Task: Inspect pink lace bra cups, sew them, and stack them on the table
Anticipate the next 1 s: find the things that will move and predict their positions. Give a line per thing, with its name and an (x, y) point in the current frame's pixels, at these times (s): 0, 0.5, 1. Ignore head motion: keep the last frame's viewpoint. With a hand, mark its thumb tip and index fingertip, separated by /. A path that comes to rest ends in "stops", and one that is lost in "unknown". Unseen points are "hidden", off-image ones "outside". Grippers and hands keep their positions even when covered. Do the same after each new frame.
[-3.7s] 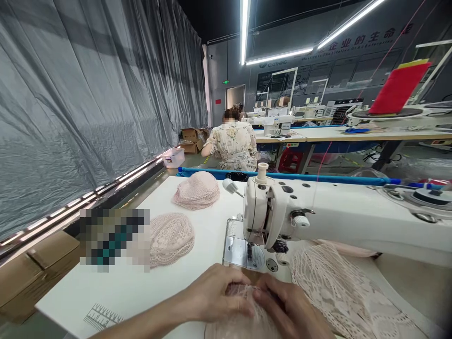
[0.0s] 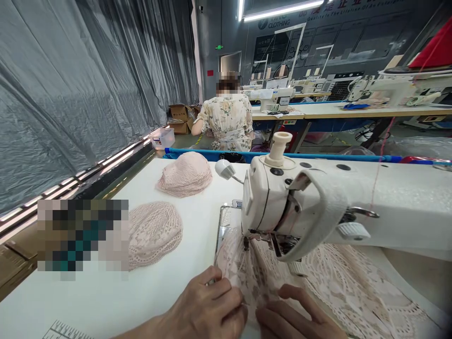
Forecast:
pink lace bra cup with mesh lining: (249, 278) (250, 274) (247, 264)
left hand: (242, 297)/(244, 311) (250, 298)/(249, 307) (257, 300)/(250, 289)

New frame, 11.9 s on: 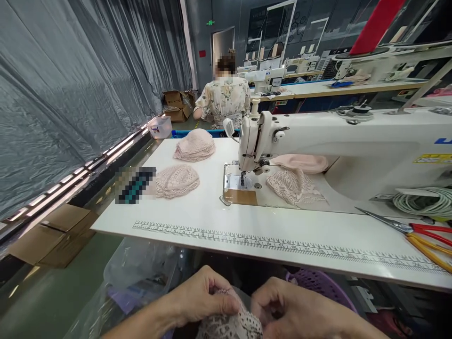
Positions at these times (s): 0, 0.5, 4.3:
pink lace bra cup with mesh lining: (232, 322) (244, 309) hidden
pink lace bra cup piece: (293, 186) (293, 186) (243, 323)
left hand: (244, 310)/(237, 322) (239, 321)/(246, 319) (243, 299)/(252, 321)
right hand: outside (261, 331)/(265, 333) (244, 296)/(249, 310)

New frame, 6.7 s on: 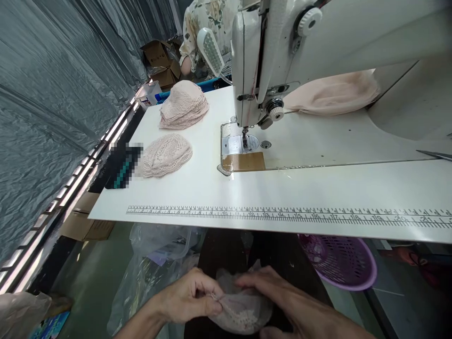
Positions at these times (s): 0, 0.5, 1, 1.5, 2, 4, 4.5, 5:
pink lace bra cup piece: (242, 306) (235, 311) (233, 297) (226, 297) (226, 305) hidden hidden (246, 286)
left hand: (224, 305)/(226, 320) (218, 315)/(223, 314) (225, 314)/(226, 313) (216, 294)/(209, 301) (213, 302)/(208, 307) unknown
right hand: (273, 322)/(241, 286) (245, 319)/(260, 327) (258, 306)/(243, 278) (246, 305)/(253, 313) unknown

